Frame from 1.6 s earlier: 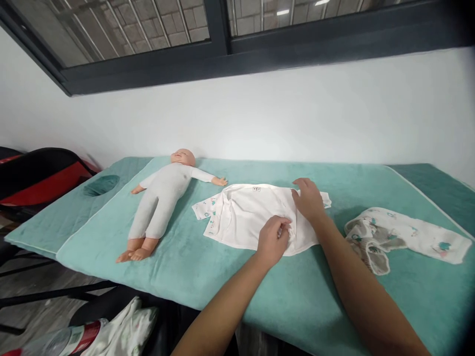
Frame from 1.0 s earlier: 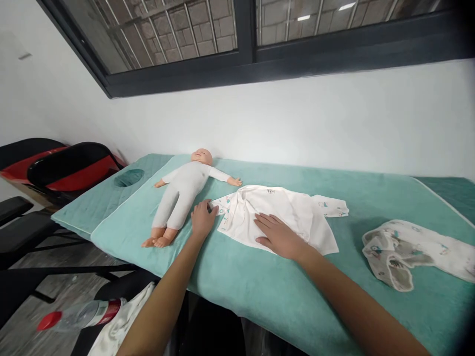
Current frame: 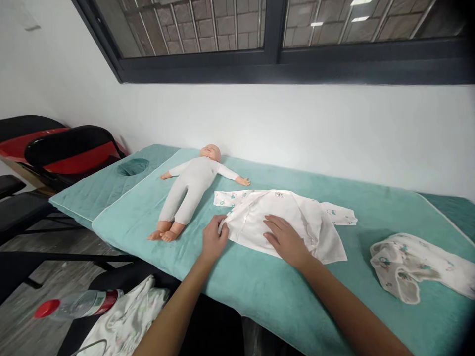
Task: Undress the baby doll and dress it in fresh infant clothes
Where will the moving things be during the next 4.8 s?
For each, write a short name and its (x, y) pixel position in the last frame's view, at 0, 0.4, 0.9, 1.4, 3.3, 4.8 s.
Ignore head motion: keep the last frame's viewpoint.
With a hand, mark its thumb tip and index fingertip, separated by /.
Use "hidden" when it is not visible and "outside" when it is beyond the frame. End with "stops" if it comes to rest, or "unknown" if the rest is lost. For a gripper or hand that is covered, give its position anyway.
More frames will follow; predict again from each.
baby doll: (192, 179) (192, 179) (192, 179) (192, 179) (207, 186) (292, 229)
white printed baby shirt: (281, 222) (279, 225) (281, 228) (278, 228) (263, 221) (263, 221)
left hand: (225, 224)/(228, 219) (222, 227)/(227, 217) (238, 234)/(241, 235) (235, 230)/(238, 230) (193, 183)/(202, 184) (250, 198)/(252, 195)
right hand: (267, 234)/(262, 223) (292, 264)/(293, 248) (315, 269)/(311, 267) (271, 228)/(273, 217) (218, 153)/(218, 159) (258, 198)/(260, 191)

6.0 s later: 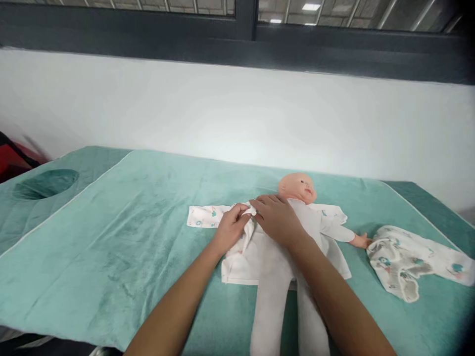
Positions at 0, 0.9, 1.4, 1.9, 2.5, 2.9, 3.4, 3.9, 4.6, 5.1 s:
baby doll: (294, 245) (271, 232) (263, 234) (262, 236) (262, 235) stops
white printed baby shirt: (258, 245) (320, 257) (314, 260) (304, 258) (308, 258) (291, 250) (303, 256) (289, 247) (331, 271) (296, 250)
left hand: (249, 213)/(251, 215) (256, 190)/(251, 196) (261, 218)/(256, 212) (246, 218)/(243, 212) (238, 219)/(237, 205) (239, 232)/(235, 226) (235, 221)/(238, 221) (236, 231)/(229, 230) (296, 259)/(297, 244) (262, 194)/(261, 193)
right hand: (257, 212)/(251, 209) (294, 223)/(293, 215) (288, 224)/(283, 217) (290, 225)/(284, 223) (290, 225)/(285, 225) (290, 225)/(284, 223) (290, 225)/(283, 222) (291, 225)/(284, 223) (291, 224)/(286, 225) (292, 226)/(290, 227)

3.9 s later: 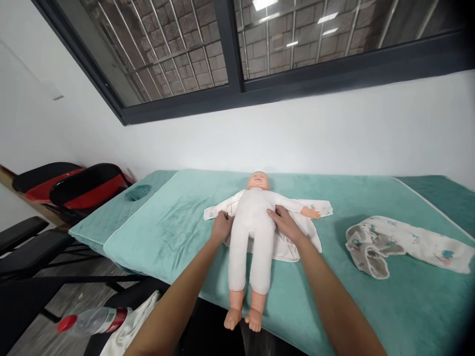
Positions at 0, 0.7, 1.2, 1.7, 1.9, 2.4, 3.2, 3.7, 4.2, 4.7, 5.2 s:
baby doll: (253, 221) (256, 219) (254, 220) (253, 218) (250, 219) (242, 221) (250, 228) stops
white printed baby shirt: (278, 233) (277, 232) (278, 233) (275, 230) (275, 230) (274, 226) (257, 211) (251, 214) (248, 217) stops
white printed baby pants: (401, 240) (401, 240) (401, 240) (401, 240) (401, 240) (401, 240) (401, 240) (401, 240) (401, 240) (390, 239) (299, 229)
left hand: (234, 218)/(229, 217) (243, 216)/(247, 210) (249, 190)/(250, 190) (281, 199)/(286, 191) (283, 197)/(288, 193) (267, 194)/(275, 195) (250, 190)/(252, 191) (250, 236)/(256, 233) (213, 215)/(213, 206) (201, 218)/(205, 209) (196, 229)/(203, 208)
right hand: (267, 210)/(268, 211) (268, 210)/(269, 213) (268, 211)/(271, 214) (270, 219)/(265, 211) (276, 214)/(272, 213) (299, 201)/(304, 208) (278, 239)/(254, 223) (271, 210)/(272, 217) (294, 248)/(294, 249) (355, 261)/(361, 256) (271, 208)/(292, 217)

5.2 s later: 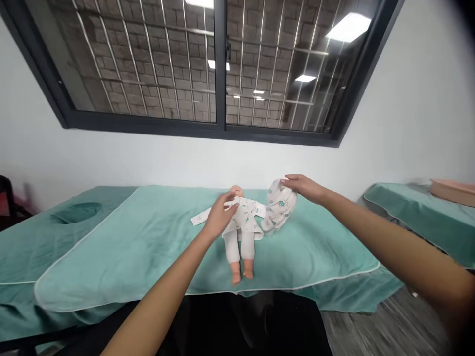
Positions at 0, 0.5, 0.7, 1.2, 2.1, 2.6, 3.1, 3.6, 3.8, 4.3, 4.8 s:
white printed baby pants: (280, 205) (264, 224) (265, 222) (258, 212) (252, 245) (250, 235) (248, 276) (247, 284) (249, 272) (246, 254) (243, 248)
left hand: (237, 205)/(235, 195) (270, 153)/(258, 147) (252, 144)/(244, 138) (265, 163)/(261, 162) (242, 221)/(248, 206) (243, 209)/(244, 205) (250, 253)/(252, 250) (249, 267)/(251, 266) (250, 254)/(251, 253) (248, 233)/(246, 234) (238, 222)/(239, 224)
right hand: (282, 182)/(284, 189) (289, 129)/(284, 142) (313, 161)/(303, 166) (289, 196)/(281, 198) (262, 189)/(252, 200) (255, 213)/(244, 217) (259, 253)/(252, 252) (260, 268)/(255, 267) (264, 257)/(260, 255) (262, 235)/(258, 233) (261, 240)/(258, 239)

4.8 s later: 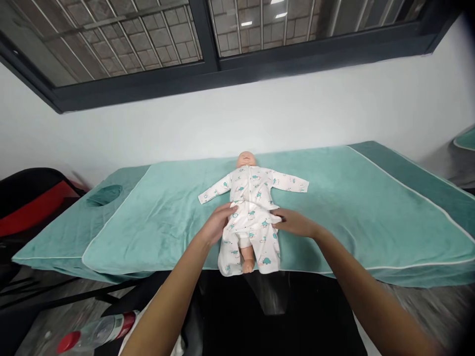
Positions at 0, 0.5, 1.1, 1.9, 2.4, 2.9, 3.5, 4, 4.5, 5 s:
white printed baby pants: (251, 232) (249, 230) (247, 236) (244, 235) (244, 241) (246, 265) (242, 252) stops
left hand: (238, 207)/(242, 208) (243, 215)/(243, 212) (238, 216)/(239, 214) (230, 211)/(235, 208) (230, 235)/(230, 228) (227, 268)/(223, 259) (228, 225)/(228, 230) (240, 209)/(241, 198) unknown
right hand: (273, 225)/(270, 222) (252, 204)/(249, 201) (242, 212)/(240, 212) (238, 227)/(236, 226) (233, 231)/(233, 230) (234, 247)/(234, 243) (241, 237)/(240, 224) (245, 204)/(249, 196) (302, 197)/(304, 196) (247, 221)/(250, 220)

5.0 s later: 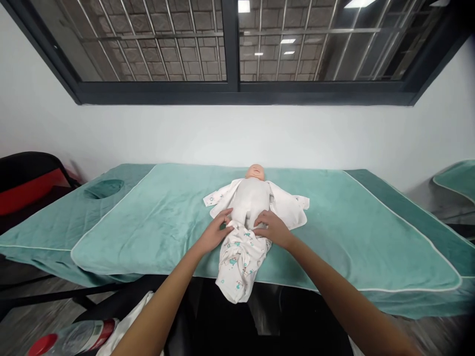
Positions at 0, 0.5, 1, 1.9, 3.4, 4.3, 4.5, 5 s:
white printed baby pants: (240, 259) (244, 256) (256, 244) (256, 238) (255, 235) (254, 230) stops
left hand: (233, 227)/(230, 228) (232, 211)/(234, 208) (238, 204)/(238, 202) (241, 201)/(242, 193) (251, 270)/(246, 261) (240, 250)/(247, 239) (239, 238)/(244, 230) (238, 248)/(243, 235)
right hand: (253, 229)/(255, 229) (263, 209)/(266, 206) (267, 197)/(270, 193) (270, 199)/(273, 202) (253, 190)/(257, 195) stops

